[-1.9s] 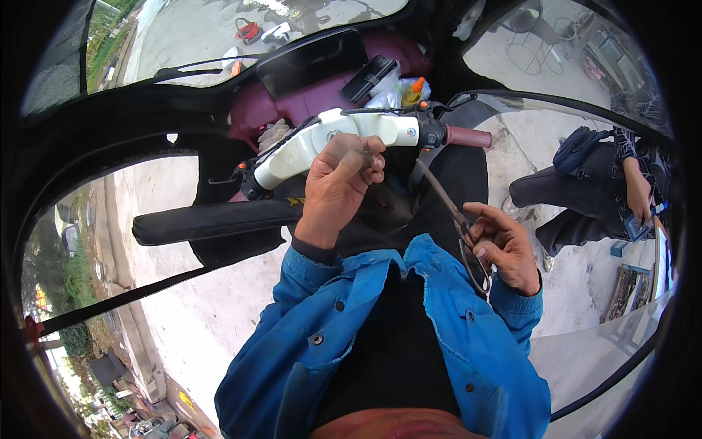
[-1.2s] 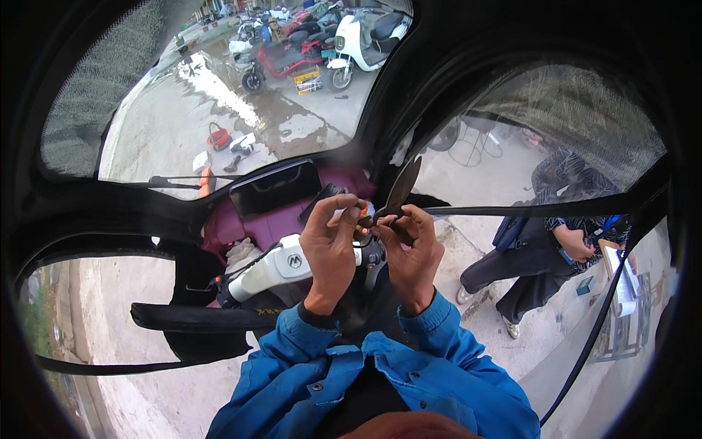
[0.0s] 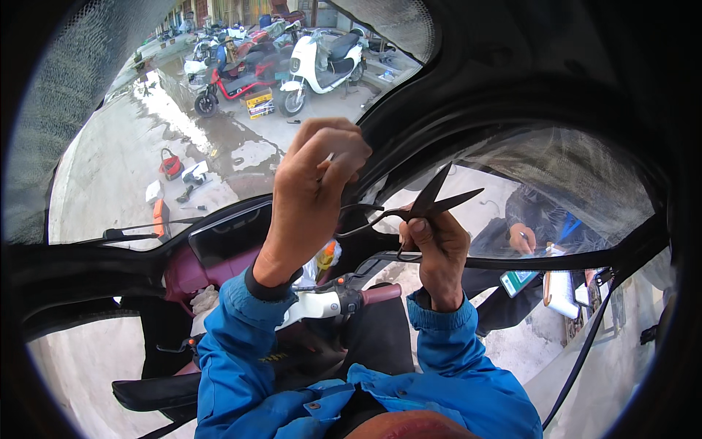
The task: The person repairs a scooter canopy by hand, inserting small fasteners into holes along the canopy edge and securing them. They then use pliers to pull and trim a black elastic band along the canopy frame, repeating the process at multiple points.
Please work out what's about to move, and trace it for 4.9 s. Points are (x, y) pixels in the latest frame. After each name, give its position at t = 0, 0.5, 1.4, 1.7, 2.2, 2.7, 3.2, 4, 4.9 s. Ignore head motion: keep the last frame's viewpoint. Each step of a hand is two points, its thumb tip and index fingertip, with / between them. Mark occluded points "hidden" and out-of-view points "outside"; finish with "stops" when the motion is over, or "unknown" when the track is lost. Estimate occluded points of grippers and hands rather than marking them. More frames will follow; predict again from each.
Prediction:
large dark metal scissors: (415, 214) (424, 195) (401, 152) (401, 135) (387, 119) (381, 110) (284, 89) (366, 98) (269, 70)
left hand: (352, 154)/(361, 147) (412, 74)/(420, 67) (411, 75)/(419, 62) (407, 68)/(416, 57) (402, 67)/(403, 55) (402, 69)/(415, 63) (409, 76)/(417, 67) (379, 89)/(386, 78) (387, 89)/(403, 74)
right hand: (411, 221)/(403, 213) (422, 204)/(416, 202) (386, 160)/(380, 162) (380, 146)/(373, 150) (366, 131)/(364, 144) (356, 127)/(353, 117) (335, 113)/(336, 108) (359, 109)/(348, 104) (331, 109)/(333, 94)

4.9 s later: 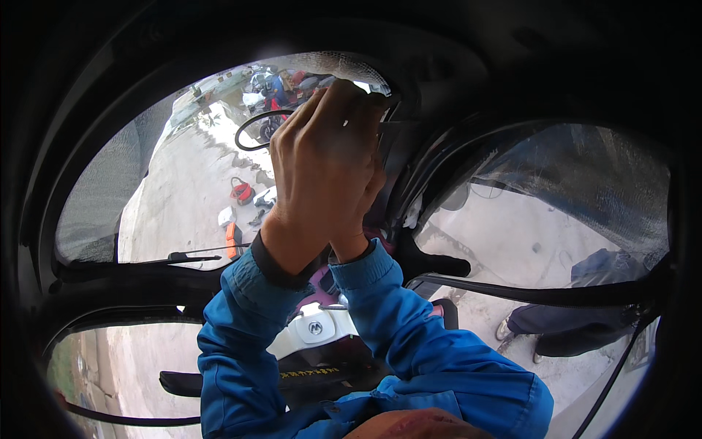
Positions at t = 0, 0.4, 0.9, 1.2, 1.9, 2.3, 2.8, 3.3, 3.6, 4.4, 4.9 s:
large dark metal scissors: (274, 125) (281, 141) (371, 127) (370, 131) (285, 164) (398, 207) (425, 238) (425, 235) (434, 242) (433, 246) (426, 270)
small dark screw fastener: hidden hidden hidden hidden (383, 99) hidden hidden hidden (384, 94) (389, 112) (340, 206)
left hand: (366, 127)/(376, 109) (378, 111)/(383, 102) (362, 126)/(361, 111) (355, 126)/(363, 113) (379, 115)/(371, 104) (396, 107)/(394, 99) (392, 104)/(387, 100) (392, 109)/(387, 96) (385, 107)/(379, 92) (388, 121)/(383, 114) (329, 208)/(310, 213)
right hand: (335, 150)/(336, 134) (346, 153)/(349, 144) (359, 147)/(350, 146) (364, 144)/(349, 145) (351, 161)/(353, 146) (390, 209)/(384, 215) (427, 238)/(419, 239) (429, 235)/(422, 235) (437, 239)/(430, 246) (437, 245)/(431, 249) (425, 270)/(426, 268)

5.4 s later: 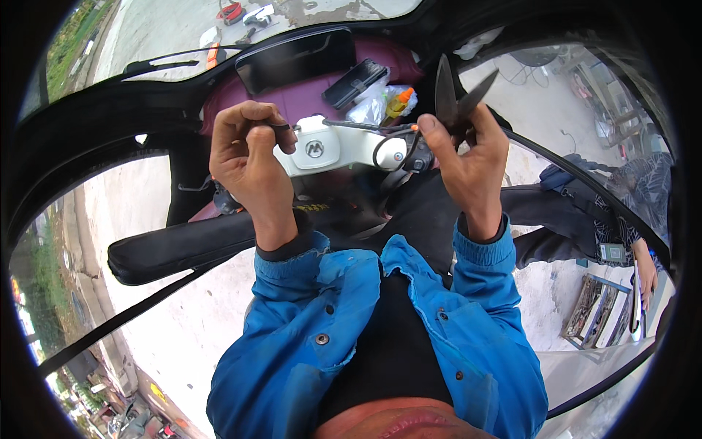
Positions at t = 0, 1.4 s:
large dark metal scissors: (443, 124) (271, 102)
small dark screw fastener: (285, 127) (316, 206)
left hand: (264, 123)/(267, 110) (308, 196)/(314, 197)
right hand: (421, 121)/(439, 108) (362, 74)/(382, 73)

